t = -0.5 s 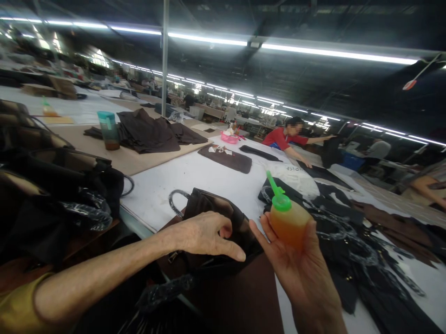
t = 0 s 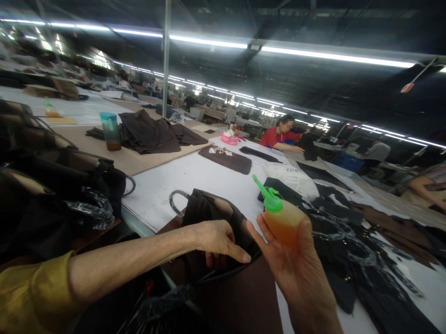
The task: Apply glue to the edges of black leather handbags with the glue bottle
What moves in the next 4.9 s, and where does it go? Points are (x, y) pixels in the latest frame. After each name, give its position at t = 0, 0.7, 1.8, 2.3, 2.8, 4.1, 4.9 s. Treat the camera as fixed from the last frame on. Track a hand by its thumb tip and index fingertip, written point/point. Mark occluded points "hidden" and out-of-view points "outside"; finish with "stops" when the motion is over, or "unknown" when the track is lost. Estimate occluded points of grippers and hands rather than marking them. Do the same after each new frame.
glue bottle with green nozzle: (284, 221) (280, 222) (281, 238) (292, 237) hidden (284, 250) (279, 259)
black leather handbag: (213, 241) (205, 240) (213, 243) (221, 238) (186, 259) (184, 274) (179, 283)
left hand: (250, 264)/(231, 259) (142, 238)/(154, 217) (208, 215)/(197, 202) (209, 201)/(211, 197) (214, 207)/(213, 208) (214, 230)/(216, 228) (212, 232)/(212, 235)
right hand: (308, 219)/(286, 210) (295, 217)/(281, 208) (296, 227)/(276, 223) (314, 226)/(288, 223) unknown

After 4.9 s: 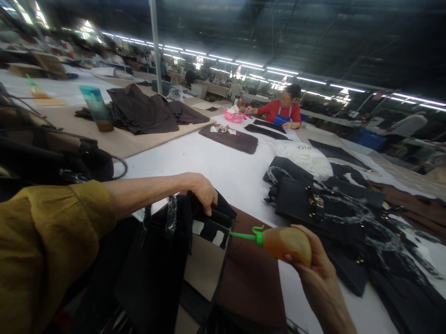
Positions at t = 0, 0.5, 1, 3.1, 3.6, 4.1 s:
glue bottle with green nozzle: (284, 245) (280, 264) (275, 289) (269, 233) (265, 237) (265, 248)
black leather handbag: (171, 269) (172, 270) (172, 272) hidden hidden (186, 244)
right hand: (283, 251)/(294, 229) (279, 274)/(287, 245) (275, 298)/(280, 266) (270, 234)/(279, 223) (266, 238)/(273, 226) (267, 248)/(270, 236)

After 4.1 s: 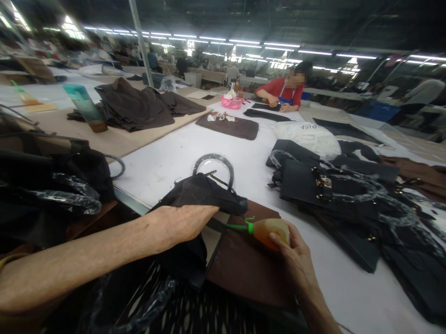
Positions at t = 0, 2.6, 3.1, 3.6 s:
glue bottle with green nozzle: (270, 233) (264, 307) (266, 305) (260, 319)
black leather handbag: (187, 237) (181, 250) (179, 249) (179, 253)
left hand: (202, 217)/(220, 204) (191, 235)/(212, 225) (192, 235)/(210, 223) (196, 234)/(212, 222)
right hand: (272, 233)/(275, 221) (268, 301)/(266, 284) (269, 300)/(268, 285) (263, 311)/(264, 294)

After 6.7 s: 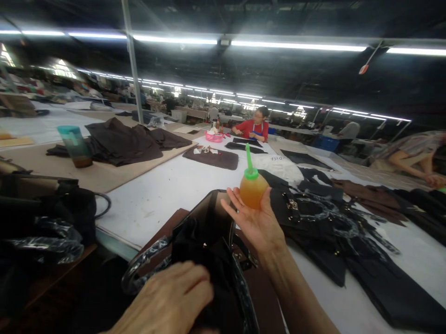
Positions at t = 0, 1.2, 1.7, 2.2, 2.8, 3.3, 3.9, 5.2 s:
glue bottle with green nozzle: (253, 189) (275, 211) (232, 201) (235, 198) (269, 210) (301, 221) (330, 253) (298, 256)
black leather handbag: (206, 264) (219, 284) (223, 286) (214, 278) (227, 267) (232, 272) (182, 280) (176, 286)
left hand: outside/(216, 300) (216, 243)/(197, 236) (218, 252)/(209, 234) (195, 237)/(204, 230) (215, 221)/(204, 213) (223, 213)/(219, 220) (230, 225)/(225, 222) (222, 239)/(217, 233)
right hand: (265, 188)/(244, 186) (296, 203)/(269, 202) (243, 190)/(221, 198) (247, 186)/(222, 194) (288, 196)/(258, 199) (320, 209)/(288, 210) (332, 258)/(334, 233) (297, 264)/(308, 240)

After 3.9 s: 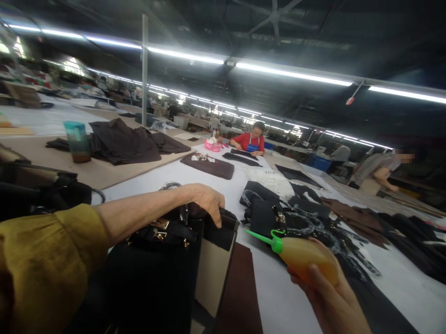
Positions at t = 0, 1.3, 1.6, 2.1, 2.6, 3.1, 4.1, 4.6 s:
glue bottle with green nozzle: (307, 260) (280, 263) (277, 260) (277, 253) (275, 257) (270, 274) (268, 292) (261, 299)
black leather handbag: (171, 276) (163, 284) (164, 278) (181, 261) (179, 263) (178, 264) (179, 267) (184, 264)
left hand: (220, 228)/(216, 225) (211, 242)/(207, 236) (214, 235)/(210, 231) (219, 227)/(216, 224) stops
right hand: (307, 262)/(312, 243) (278, 269)/(290, 248) (277, 263)/(289, 244) (276, 259)/(288, 241) (274, 260)/(284, 243) (269, 279)/(278, 258) (267, 300)/(275, 277) (262, 302)/(269, 280)

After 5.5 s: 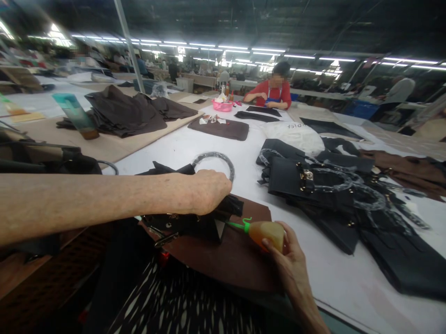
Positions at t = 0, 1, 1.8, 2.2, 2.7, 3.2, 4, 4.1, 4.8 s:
glue bottle with green nozzle: (266, 235) (266, 239) (267, 250) (264, 249) (263, 250) (263, 256) (263, 269) (266, 268) (273, 283)
black leather handbag: (185, 212) (185, 217) (176, 241) (174, 243) (174, 245) (177, 249) (173, 254) stops
left hand: (208, 203)/(213, 202) (212, 207)/(209, 209) (200, 236)/(206, 235) (201, 234)/(207, 237) (198, 237)/(202, 243) (199, 243)/(206, 249) (197, 243)/(204, 247) (199, 242)/(205, 245) (191, 241)/(195, 247)
right hand: (266, 237)/(275, 222) (266, 239)/(273, 226) (267, 249)/(271, 233) (265, 248)/(268, 234) (264, 244)/(266, 237) (263, 250)/(260, 244) (264, 262)/(260, 252) (265, 262)/(262, 253) (274, 273)/(271, 262)

